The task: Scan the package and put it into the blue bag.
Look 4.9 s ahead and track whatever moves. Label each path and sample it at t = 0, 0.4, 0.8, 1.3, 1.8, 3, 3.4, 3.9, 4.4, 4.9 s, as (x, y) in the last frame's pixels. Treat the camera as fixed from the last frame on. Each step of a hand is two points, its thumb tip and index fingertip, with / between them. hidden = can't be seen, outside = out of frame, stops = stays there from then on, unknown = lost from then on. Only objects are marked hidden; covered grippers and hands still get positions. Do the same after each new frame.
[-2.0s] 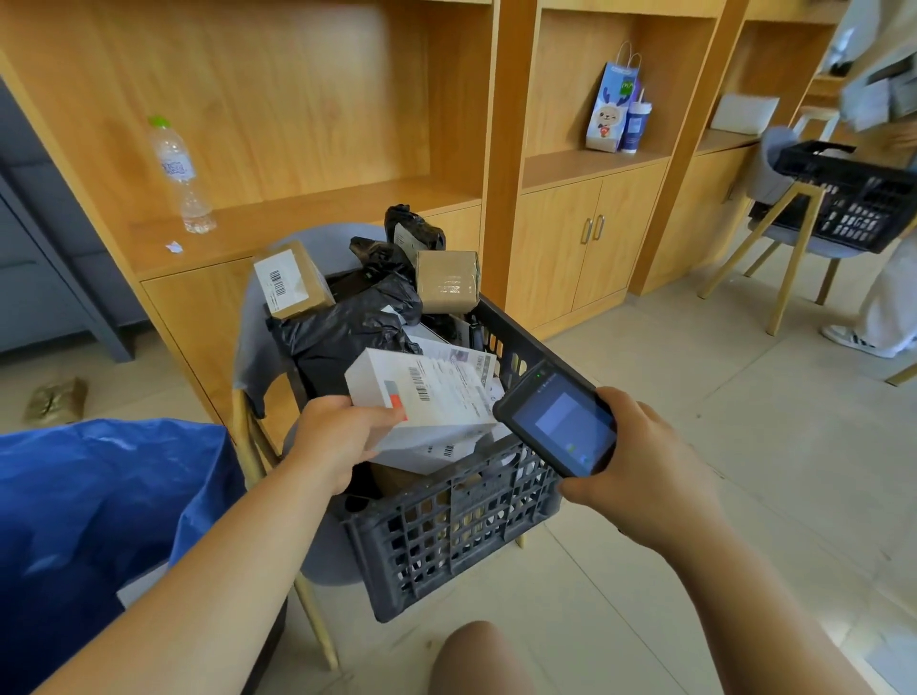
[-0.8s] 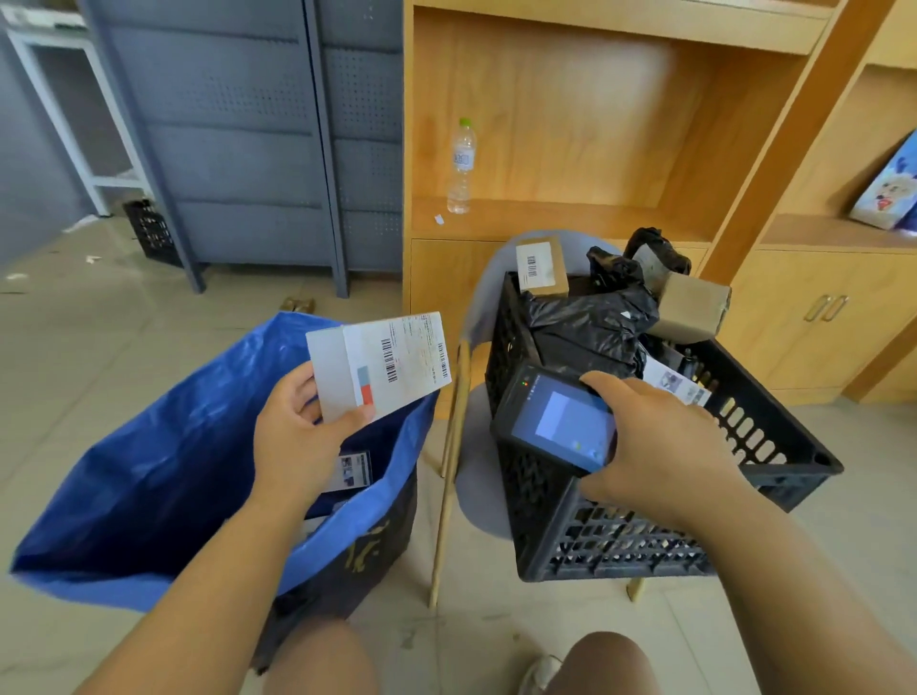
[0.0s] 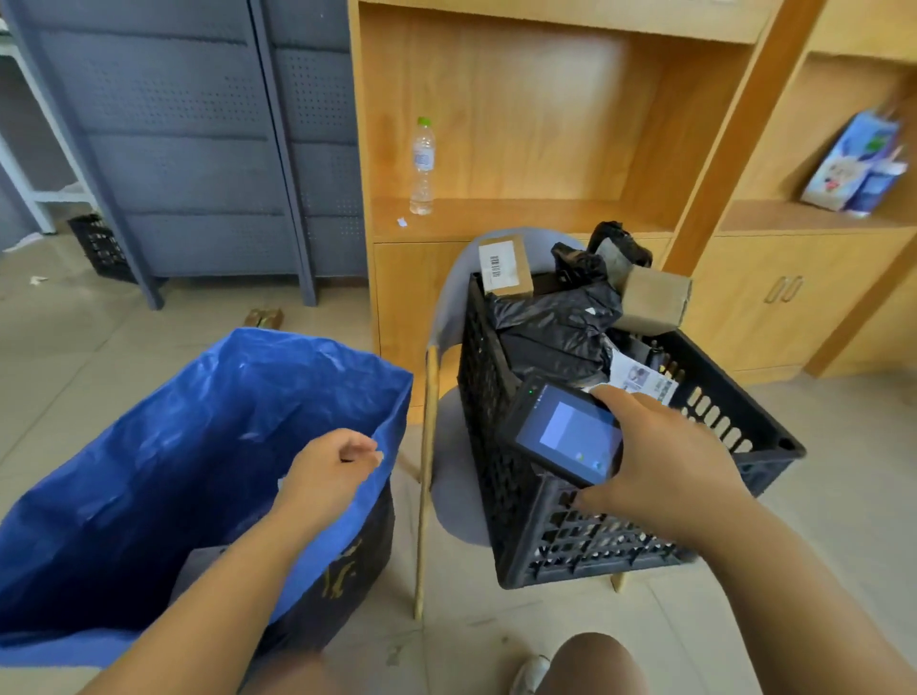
black handheld scanner: (565, 434) (726, 417) (758, 381) (742, 401) (770, 417) (715, 435) (688, 424) (552, 426) (469, 434) (526, 431)
small black plastic parcel: (553, 348) (553, 348) (559, 343) (587, 357) (624, 409) (565, 333) (506, 327) (358, 354) (257, 414) hidden
left hand: (376, 451)/(378, 449) (570, 385)/(573, 380) (581, 393)/(615, 351) (590, 345)/(602, 342) (584, 389)/(611, 344) (562, 349)/(538, 341) (504, 347)/(475, 337) (349, 376)/(313, 371) (253, 412)/(219, 415) (342, 447)/(341, 454)
right hand: (573, 495)/(584, 393) (725, 473)/(758, 387) (759, 426)/(793, 373) (737, 438)/(777, 384) (761, 458)/(811, 399) (720, 493)/(741, 394) (686, 490)/(717, 386) (565, 497)/(572, 392) (482, 504)/(490, 400) (533, 499)/(548, 395)

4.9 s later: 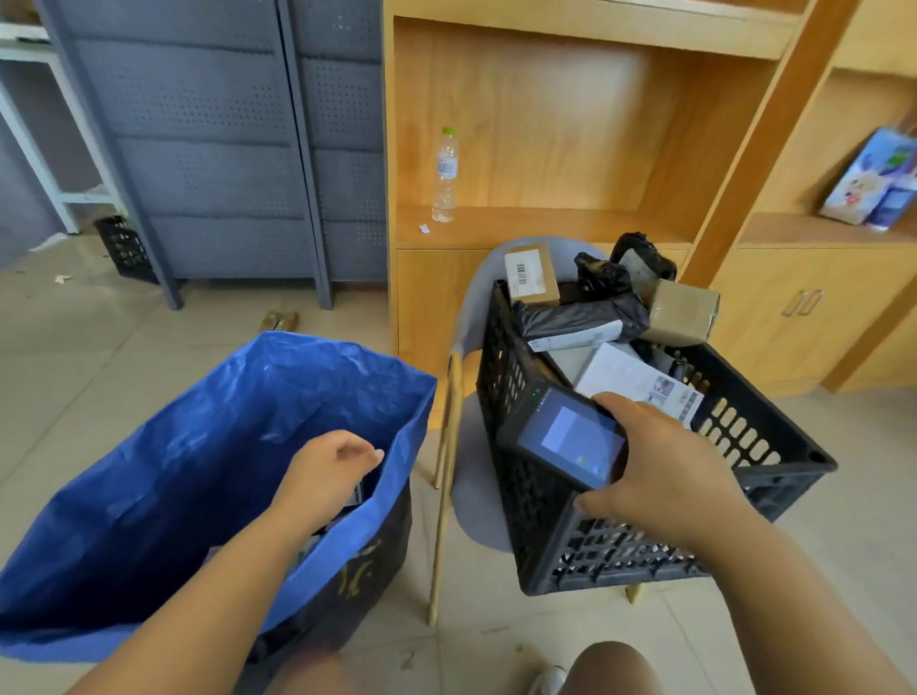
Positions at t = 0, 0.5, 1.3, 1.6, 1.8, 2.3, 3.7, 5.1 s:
black handheld scanner: (566, 436) (744, 400) (728, 347) (723, 351) (711, 356) (654, 373) (525, 382) (699, 328)
long black plastic parcel: (580, 321) (580, 321) (596, 316) (604, 280) (567, 268) (504, 304) hidden hidden
small brown box with white label: (532, 275) (532, 275) (532, 275) (532, 275) (532, 275) (532, 275) (532, 275) (592, 274)
left hand: (378, 448)/(377, 454) (569, 369)/(568, 371) (556, 327)/(549, 293) (563, 298)/(550, 264) (534, 285)/(526, 272) (475, 348)/(463, 323) (326, 429)/(325, 427) (587, 320)/(558, 268)
right hand: (574, 502)/(587, 401) (737, 455)/(773, 380) (727, 386)/(758, 332) (712, 391)/(751, 334) (698, 399)/(743, 338) (654, 424)/(677, 344) (523, 432)/(547, 360) (685, 368)/(723, 315)

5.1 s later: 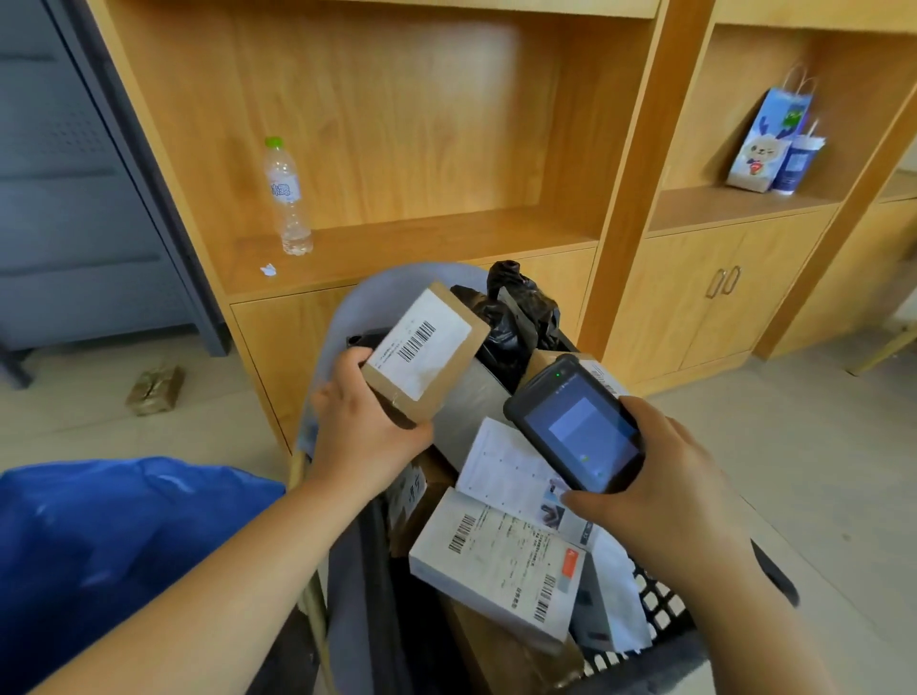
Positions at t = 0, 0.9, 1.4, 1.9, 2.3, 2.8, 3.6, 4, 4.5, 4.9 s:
black handheld scanner: (577, 427) (540, 590) (385, 620) (511, 628) (697, 582) (712, 524) (708, 550) (732, 554) (708, 570) (653, 584)
small brown box with white label: (424, 353) (307, 463) (5, 595) hidden hidden hidden hidden hidden hidden hidden
white box with printed photos: (521, 481) (521, 481) (521, 481) (521, 481) (521, 481) (537, 482) (542, 504) (554, 524) (497, 589) (478, 644)
left hand: (430, 419)/(376, 348) (308, 558)/(261, 437) (62, 663)/outside (229, 664)/(211, 669) (476, 542)/(470, 511) (508, 486)/(478, 452) (495, 493)/(479, 465) (519, 518)/(508, 473) (432, 597)/(428, 502) (467, 631)/(446, 517)
right hand: (562, 500)/(609, 400) outside/(582, 534) outside/(430, 563) outside/(557, 576) (690, 683)/(745, 542) (712, 593)/(757, 492) (704, 625)/(757, 515) (711, 629)/(791, 532) (661, 643)/(703, 570) outside/(666, 562)

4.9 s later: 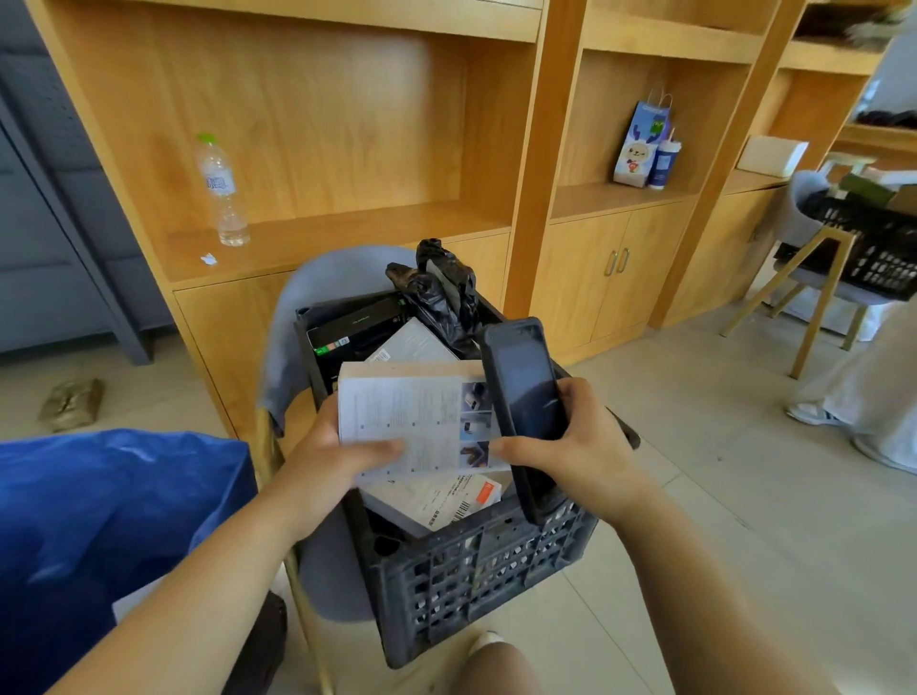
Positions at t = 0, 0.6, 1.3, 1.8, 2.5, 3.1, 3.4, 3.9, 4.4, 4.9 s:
black handheld scanner: (524, 394) (517, 409) (497, 448) (485, 468) (439, 476) (313, 503) (407, 459) (560, 401) (585, 396) (597, 404)
white box with printed photos: (421, 420) (412, 411) (334, 482) (309, 467) (184, 497) outside stops
taped brown cardboard box: (495, 345) (495, 345) (495, 345) (495, 345) (495, 345) (495, 345) (495, 345) (495, 345) (490, 442) (482, 389)
left hand: (416, 448)/(397, 389) (377, 405)/(379, 384) (318, 482)/(316, 463) (286, 498)/(269, 473) (192, 520)/(140, 508) (40, 615)/(25, 617) (211, 521)/(210, 523) (448, 421)/(432, 405) (491, 395)/(468, 419) (469, 367)/(457, 342)
right hand: (491, 449)/(536, 392) (494, 471)/(539, 391) (482, 514)/(522, 436) (489, 537)/(517, 434) (444, 546)/(474, 441) (320, 574)/(343, 459) (406, 533)/(436, 428) (556, 455)/(590, 394) (579, 441)/(613, 386) (590, 449)/(627, 391)

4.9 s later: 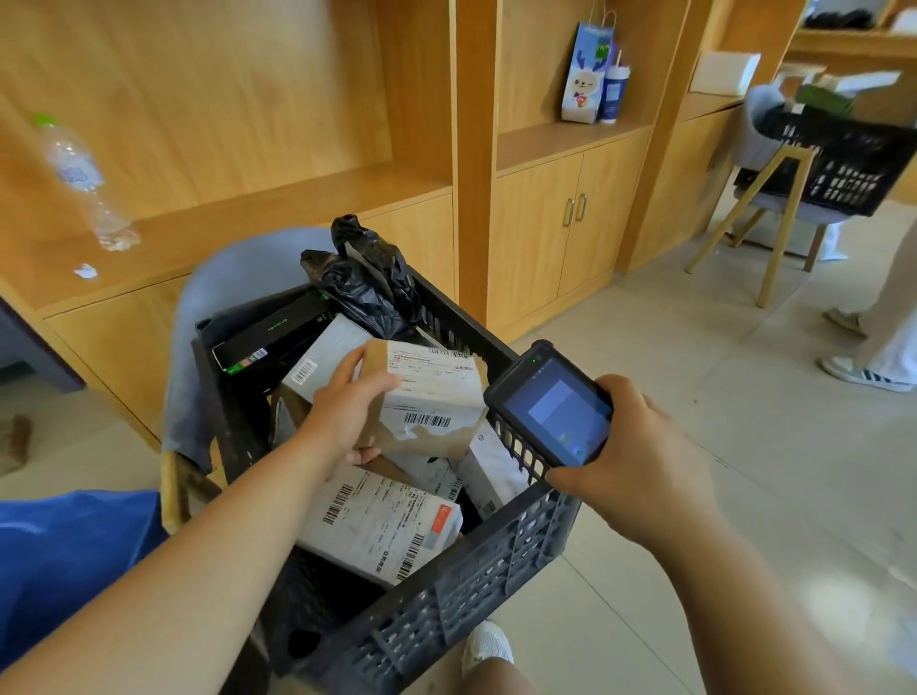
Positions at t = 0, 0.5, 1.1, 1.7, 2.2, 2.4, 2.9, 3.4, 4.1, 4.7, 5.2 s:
black handheld scanner: (553, 408) (490, 486) (458, 511) (161, 599) (323, 522) (445, 477) (560, 454) (531, 453) (531, 456) (473, 525) (451, 543)
taped brown cardboard box: (421, 397) (236, 444) (161, 469) outside hidden hidden hidden hidden hidden hidden hidden
white box with orange logo: (380, 524) (380, 524) (380, 524) (380, 524) (380, 524) (380, 524) (394, 531) (396, 534) (369, 430) (241, 425) (176, 450)
left hand: (398, 377)/(383, 346) (255, 425)/(204, 434) (188, 437)/(120, 437) outside outside (147, 574)/(148, 571) (383, 556)/(414, 464) (374, 569)/(407, 508) (361, 436)/(341, 399) (239, 425)/(183, 416) (185, 440)/(110, 428)
right hand: (550, 468)/(589, 387) (492, 570)/(523, 446) (464, 602)/(491, 462) outside/(203, 530) (324, 628)/(360, 471) (442, 572)/(482, 439) (559, 530)/(590, 437) (530, 525)/(563, 422) (526, 534)/(569, 422) (493, 600)/(507, 482) (470, 628)/(482, 496)

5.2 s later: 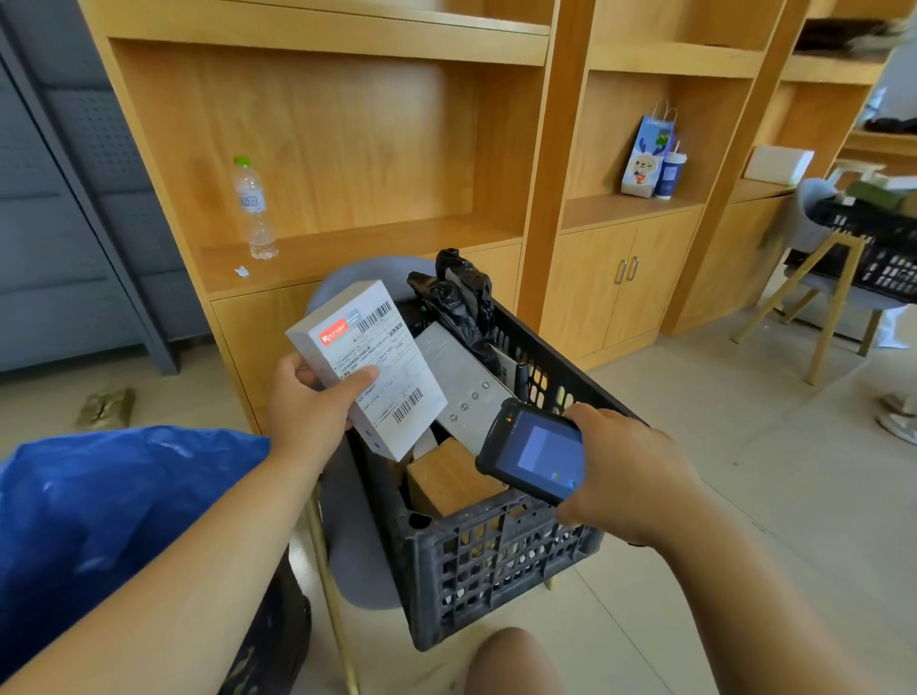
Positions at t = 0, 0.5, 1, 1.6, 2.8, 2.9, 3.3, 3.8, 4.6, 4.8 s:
black handheld scanner: (539, 453) (395, 433) (301, 467) (521, 382) (556, 349) (562, 352) (567, 372) (585, 375) (589, 395) (602, 396)
white box with orange logo: (368, 370) (165, 465) outside hidden hidden hidden hidden hidden hidden hidden
long silver-grey box: (463, 387) (463, 387) (463, 387) (463, 387) (470, 386) (467, 385) (471, 394) (470, 353) (510, 440) (519, 449)
left hand: (369, 368)/(326, 353) (149, 470)/(77, 462) (91, 559)/(82, 564) (385, 402)/(382, 408) (444, 385)/(416, 359) (434, 380)/(412, 357) (445, 402)/(408, 368) (448, 391)/(450, 328) (487, 390)/(460, 416) (512, 394)/(473, 408)
right hand: (549, 506)/(561, 427) (398, 499)/(419, 401) (307, 536)/(330, 432) (517, 436)/(549, 367) (552, 383)/(573, 338) (557, 389)/(580, 345) (562, 414)/(586, 360) (577, 425)/(610, 362) (581, 442)/(614, 385) (595, 444)/(627, 387)

